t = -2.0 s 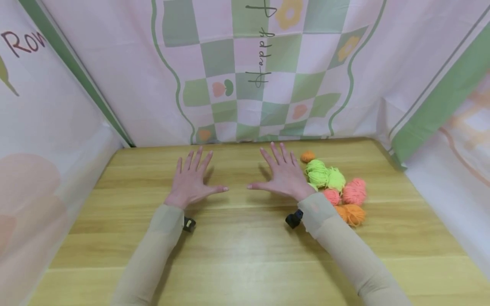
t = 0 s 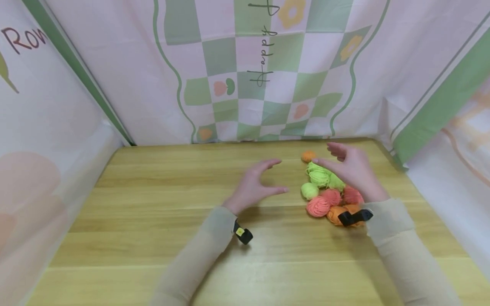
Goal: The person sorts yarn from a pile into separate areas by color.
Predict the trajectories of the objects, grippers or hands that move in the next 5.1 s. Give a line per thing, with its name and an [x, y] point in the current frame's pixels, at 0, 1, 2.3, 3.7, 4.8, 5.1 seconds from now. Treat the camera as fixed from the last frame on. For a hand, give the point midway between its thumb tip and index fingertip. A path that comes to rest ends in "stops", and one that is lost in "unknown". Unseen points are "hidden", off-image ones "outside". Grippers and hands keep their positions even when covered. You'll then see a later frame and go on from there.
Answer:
small neon green yarn ball: [309, 190] [310, 189] [279, 169] [180, 163] [168, 176] [168, 176]
large neon green yarn skein: [318, 174] [318, 171] [313, 173] [311, 173] stops
left hand: [295, 175] [324, 189] [292, 169] [191, 163] [178, 175] [178, 175]
right hand: [331, 152] [329, 167] [324, 170] [323, 171] [319, 173] [318, 174]

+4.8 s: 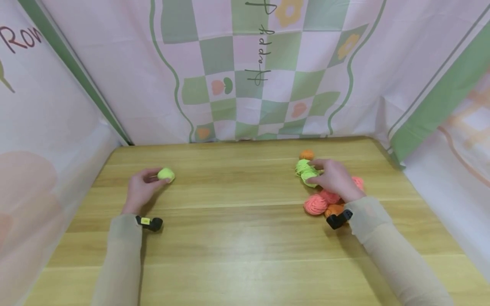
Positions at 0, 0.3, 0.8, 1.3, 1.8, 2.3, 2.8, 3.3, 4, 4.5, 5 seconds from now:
large neon green yarn skein: [307, 173] [306, 173] [305, 172] [303, 162] [294, 158] [277, 169] [252, 178] [232, 179] [213, 179] [200, 177] [191, 179]
right hand: [317, 172] [316, 173] [316, 172] [315, 163] [306, 159] [289, 170] [264, 181] [244, 181] [224, 180] [212, 178] [204, 180]

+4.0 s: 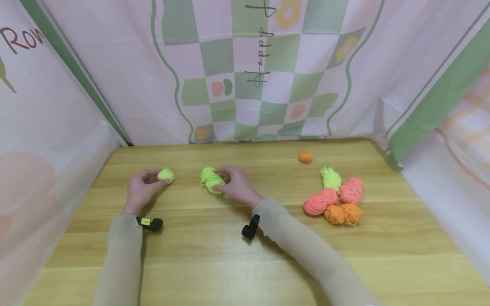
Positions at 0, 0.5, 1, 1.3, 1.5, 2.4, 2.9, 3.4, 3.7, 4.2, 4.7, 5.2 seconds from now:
large neon green yarn skein: [212, 179] [199, 177] [190, 179] [183, 178] stops
right hand: [223, 180] [212, 178] [203, 180] [198, 181] [195, 183] [204, 167] [221, 161] [243, 161] [255, 159] [269, 155] [284, 153] [302, 153]

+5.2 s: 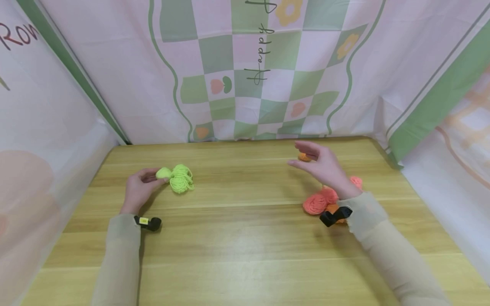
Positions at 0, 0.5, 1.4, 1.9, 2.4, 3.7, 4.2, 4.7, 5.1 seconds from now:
medium neon green yarn skein: [331, 178] [331, 178] [331, 178] [323, 177] [308, 179] [307, 180] [310, 173] [316, 164] [317, 159]
right hand: [302, 152] [321, 153] [346, 166] [339, 172] [323, 176] [320, 180] [323, 173] [329, 166] [332, 161]

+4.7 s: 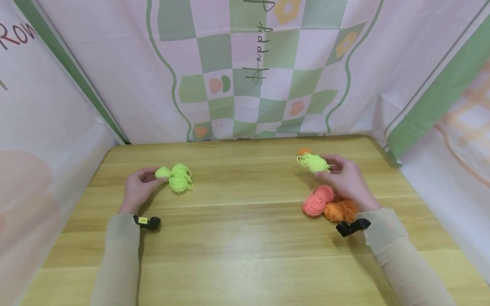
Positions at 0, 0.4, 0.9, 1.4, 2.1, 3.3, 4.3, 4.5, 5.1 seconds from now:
medium neon green yarn skein: [315, 162] [316, 158] [317, 155] [312, 154] [296, 161] [253, 193] [226, 190] [222, 185] [207, 168]
right hand: [328, 165] [331, 160] [331, 156] [327, 156] [310, 162] [266, 193] [240, 190] [236, 186] [222, 168]

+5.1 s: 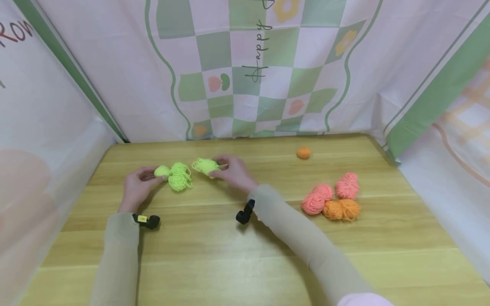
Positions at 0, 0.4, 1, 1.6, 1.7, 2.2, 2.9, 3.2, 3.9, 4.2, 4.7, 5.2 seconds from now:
medium neon green yarn skein: [206, 167] [196, 165] [190, 172] stops
right hand: [221, 167] [211, 165] [204, 171] [204, 171] [204, 170] [207, 159] [223, 146] [236, 142] [258, 145] [270, 151] [294, 159] [325, 161]

